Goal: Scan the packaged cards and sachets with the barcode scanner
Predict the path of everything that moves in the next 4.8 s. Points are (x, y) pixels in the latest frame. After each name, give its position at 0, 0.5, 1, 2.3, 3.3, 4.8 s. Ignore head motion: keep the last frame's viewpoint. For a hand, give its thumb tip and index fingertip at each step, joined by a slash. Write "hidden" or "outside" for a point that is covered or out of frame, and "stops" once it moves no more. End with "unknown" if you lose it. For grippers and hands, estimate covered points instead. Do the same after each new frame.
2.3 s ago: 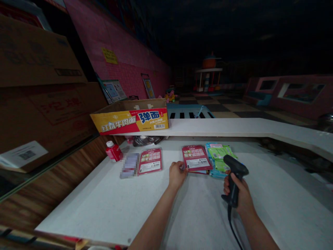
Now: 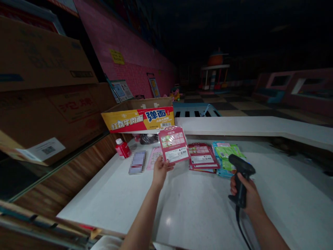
black handheld barcode scanner: (241, 174) (227, 177) (228, 178) (242, 173) (241, 174) (240, 175)
red packaged card: (174, 145) (181, 142) (182, 143) (200, 155) stops
pink packaged card: (153, 158) (153, 158) (153, 158) (153, 158) (153, 158) (163, 162)
left hand: (170, 159)/(167, 156) (176, 156)/(175, 154) (177, 156)/(176, 155) (190, 161)/(189, 158) (187, 160)/(184, 155) (166, 168)/(157, 163)
right hand: (236, 173)/(233, 173) (222, 182)/(219, 177) (223, 185)/(221, 182) (236, 172)/(233, 172) (236, 173)/(233, 173) (234, 175)/(232, 175)

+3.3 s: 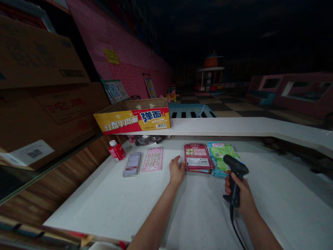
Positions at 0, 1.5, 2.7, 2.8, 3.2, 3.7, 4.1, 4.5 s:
black handheld barcode scanner: (235, 174) (234, 176) (219, 182) stops
pink packaged card: (153, 160) (159, 164) (169, 146) (168, 146) (168, 147) (169, 147) stops
left hand: (183, 162)/(180, 156) (162, 170)/(153, 166) (169, 159)/(168, 158) (169, 159)/(168, 158) (169, 160)/(169, 158) stops
right hand: (230, 173)/(228, 173) (228, 176)/(226, 176) (216, 190)/(212, 186) (217, 190)/(213, 187) (217, 191)/(213, 188) (215, 191)/(212, 189) stops

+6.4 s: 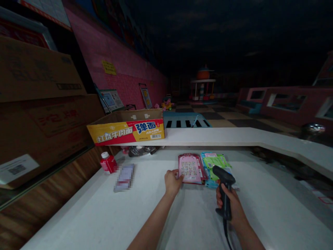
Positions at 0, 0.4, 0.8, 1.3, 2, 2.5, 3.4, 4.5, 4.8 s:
black handheld barcode scanner: (224, 185) (223, 184) (221, 185) (220, 185) (225, 188) (221, 191) (190, 201) (204, 203) (209, 201)
pink packaged card: (189, 169) (190, 168) (189, 168) (189, 166) (187, 166) (175, 163) (164, 163) (159, 175) (153, 172)
left hand: (182, 175)/(179, 170) (188, 174)/(185, 166) (188, 175)/(179, 172) (186, 173)/(179, 169) (185, 172)/(176, 169) (171, 173)/(170, 173) (162, 177)/(162, 176) (161, 189)/(162, 179) (158, 187)/(160, 179)
right hand: (220, 183)/(218, 184) (219, 184)/(217, 184) (218, 185)/(215, 184) (216, 183)/(215, 183) (221, 185)/(220, 185) (214, 190)/(214, 188) (181, 209)/(185, 208) (195, 209)/(198, 209) (200, 206)/(204, 207)

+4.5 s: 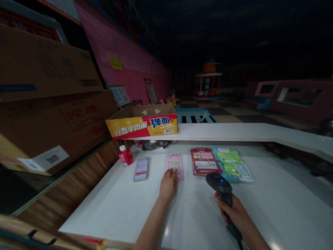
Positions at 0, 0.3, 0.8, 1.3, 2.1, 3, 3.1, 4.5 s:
black handheld barcode scanner: (222, 192) (227, 190) (234, 189) (241, 190) (240, 193) (225, 196) stops
red packaged card: (204, 160) (204, 160) (204, 160) (204, 160) (208, 157) (186, 154) (186, 155) (167, 161)
pink packaged card: (174, 167) (168, 164) (165, 162) (165, 162) (165, 162) (165, 162) (165, 162) hidden
left hand: (176, 179)/(177, 170) (173, 177)/(174, 170) (186, 167)/(186, 164) (195, 164)/(189, 160) (197, 165)/(192, 164) (181, 169)/(179, 166) (181, 169)/(179, 167) (159, 169)/(157, 168)
right hand: (214, 196)/(216, 197) (219, 194)/(220, 196) (226, 192)/(227, 194) (232, 193)/(233, 195) (230, 195)/(231, 196) (216, 204)/(218, 202) (216, 203)/(218, 202) (216, 200)/(216, 198)

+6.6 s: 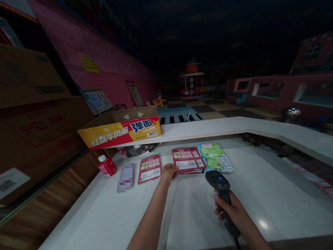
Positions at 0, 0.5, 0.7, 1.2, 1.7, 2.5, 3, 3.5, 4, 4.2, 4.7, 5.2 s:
black handheld barcode scanner: (220, 188) (215, 188) (214, 189) (210, 189) (211, 188) (215, 190) (213, 192) (212, 192) (219, 188) (224, 187) (224, 186) (219, 180)
red packaged card: (185, 159) (177, 155) (174, 154) (175, 155) (175, 154) (154, 165) (154, 168) (151, 170) stops
left hand: (180, 166)/(176, 168) (171, 167)/(171, 167) (170, 168)/(169, 167) (171, 169)/(170, 167) (171, 169)/(170, 167) (148, 177)/(149, 176) (155, 181)/(157, 174) (159, 181)/(160, 178) (169, 176)/(172, 172) (181, 167)/(179, 168) (185, 165)/(179, 168) (180, 164)/(178, 167)
right hand: (215, 194)/(216, 192) (209, 195)/(211, 196) (207, 195)/(211, 198) (203, 195)/(205, 196) (203, 194)/(206, 195) (207, 196)/(208, 196) (205, 199)/(206, 198) (203, 199)/(205, 198) (211, 192)/(213, 192) (216, 190)/(218, 191) (217, 189)/(219, 189) (213, 182)/(214, 184)

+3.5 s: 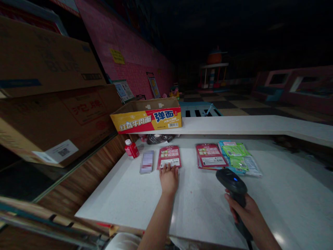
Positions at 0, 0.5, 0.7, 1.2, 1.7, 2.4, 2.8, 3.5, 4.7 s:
black handheld barcode scanner: (235, 189) (243, 186) (249, 186) (249, 186) (243, 178) (240, 179) (230, 179) (224, 177) (227, 181)
red packaged card: (211, 156) (211, 156) (211, 156) (211, 156) (212, 154) (207, 149) (195, 144) (197, 146) (171, 157)
left hand: (177, 169)/(177, 166) (187, 166)/(189, 162) (200, 159)/(197, 160) (203, 157)/(197, 159) (198, 156)/(196, 159) (196, 162)/(191, 160) (190, 159)/(186, 158) (191, 158)/(187, 159) (165, 163)/(165, 162)
right hand: (225, 193)/(225, 194) (235, 189)/(235, 189) (240, 188)/(241, 189) (241, 187)/(241, 188) (237, 179)/(237, 182) (229, 181)/(234, 183) (220, 184)/(224, 183) (216, 178)/(219, 182) (218, 183)/(220, 184)

